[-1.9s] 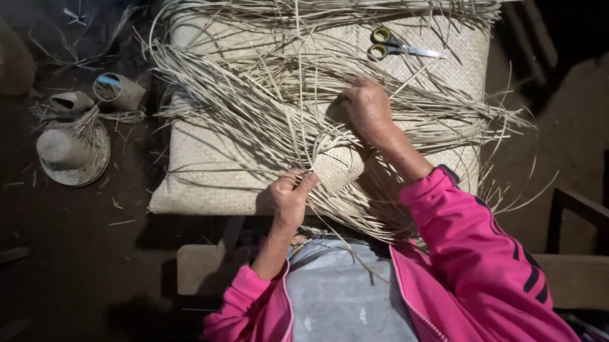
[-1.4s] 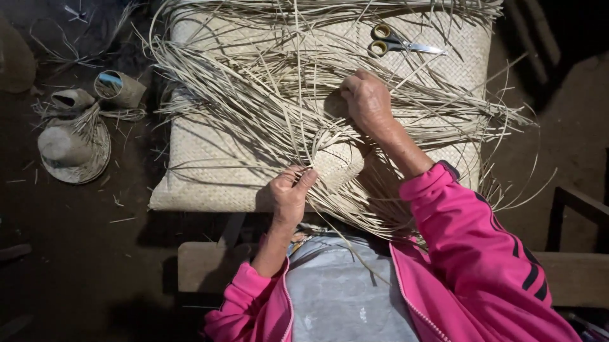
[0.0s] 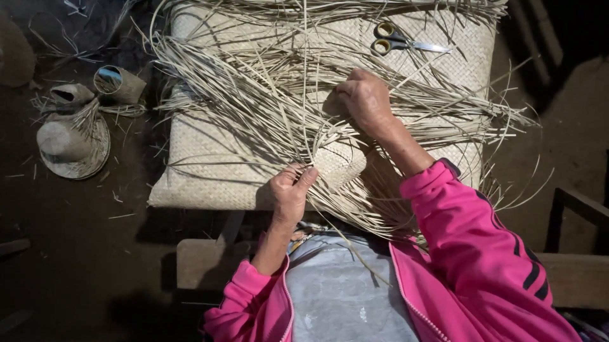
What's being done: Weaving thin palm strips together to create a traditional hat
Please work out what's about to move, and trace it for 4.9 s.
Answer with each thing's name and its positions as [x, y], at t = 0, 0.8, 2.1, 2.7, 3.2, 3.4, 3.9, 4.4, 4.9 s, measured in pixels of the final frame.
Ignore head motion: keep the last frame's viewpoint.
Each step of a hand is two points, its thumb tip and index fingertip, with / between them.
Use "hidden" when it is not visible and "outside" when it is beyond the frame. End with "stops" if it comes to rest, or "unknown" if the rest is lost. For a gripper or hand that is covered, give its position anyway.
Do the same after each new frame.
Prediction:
partly woven palm hat: [340, 161] [339, 160] [337, 161] [340, 160] [344, 174] stops
single thin palm strip: hidden hidden [334, 84] [357, 78] [390, 172] [379, 177] [171, 125] [341, 178] [295, 196]
left hand: [316, 168]/[313, 171] [315, 169]/[313, 170] [316, 170]/[312, 173] [310, 175]/[307, 181] [368, 208]/[371, 182] [359, 177]/[369, 165] [201, 200]/[199, 184] [236, 174]/[238, 174] [290, 195]/[286, 194]
right hand: [337, 98]/[338, 94] [329, 89]/[332, 90] [329, 84]/[331, 89] [358, 85]/[362, 89] [388, 174]/[388, 170] [386, 179]/[382, 176] [396, 150]/[392, 150] [370, 168]/[365, 170] [299, 204]/[294, 198]

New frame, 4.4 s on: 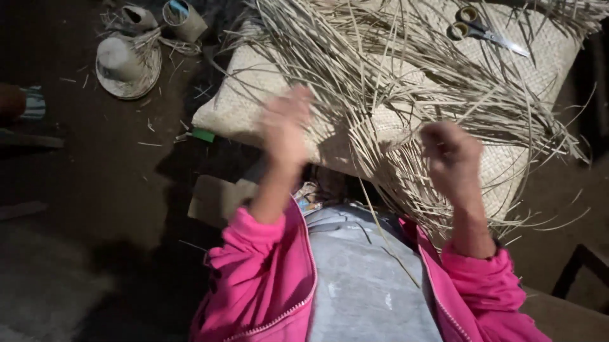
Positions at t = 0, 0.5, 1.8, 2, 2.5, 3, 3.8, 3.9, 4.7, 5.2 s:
single thin palm strip: [390, 138] [347, 134] [360, 140] [369, 148] [393, 158] [392, 162] [373, 131] [380, 143] [364, 151] [387, 163]
left hand: [297, 99]/[299, 101] [342, 134]/[338, 132] [317, 102]/[316, 119] [315, 110]/[316, 121] [390, 156]/[391, 154] [366, 148]/[365, 150] [324, 139]/[326, 141] [353, 149]/[355, 151] [321, 122]/[323, 122] [370, 153]/[376, 142]
right hand: [423, 135]/[419, 135] [351, 140]/[348, 133] [411, 171]/[401, 165] [424, 168]/[414, 171] [397, 164]/[392, 161] [417, 176]/[417, 185] [472, 172]/[463, 185] [432, 171]/[430, 165] [408, 181]/[407, 187] [399, 174]/[395, 168]

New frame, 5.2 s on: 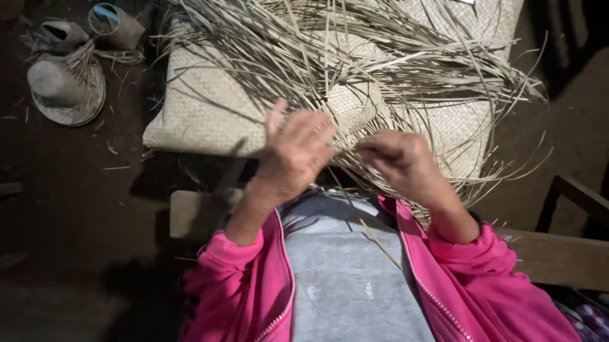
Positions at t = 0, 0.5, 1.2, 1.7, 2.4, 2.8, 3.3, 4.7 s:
single thin palm strip: [347, 148] [349, 116] [314, 115] [314, 117] [327, 102] [326, 114] [336, 109] [414, 57]
left hand: [328, 142]/[331, 129] [282, 132]/[278, 143] [305, 117]/[303, 118] [306, 120]/[304, 125] [318, 112]/[309, 122] [322, 109]/[315, 121] [323, 114]/[318, 117] [312, 112]/[306, 122]
right hand: [363, 157]/[357, 152] [418, 105]/[411, 108] [336, 160]/[328, 131] [333, 157]/[329, 124] [337, 101]/[335, 94] [344, 158]/[336, 132] [342, 115]/[346, 93] [509, 10]/[512, 17]

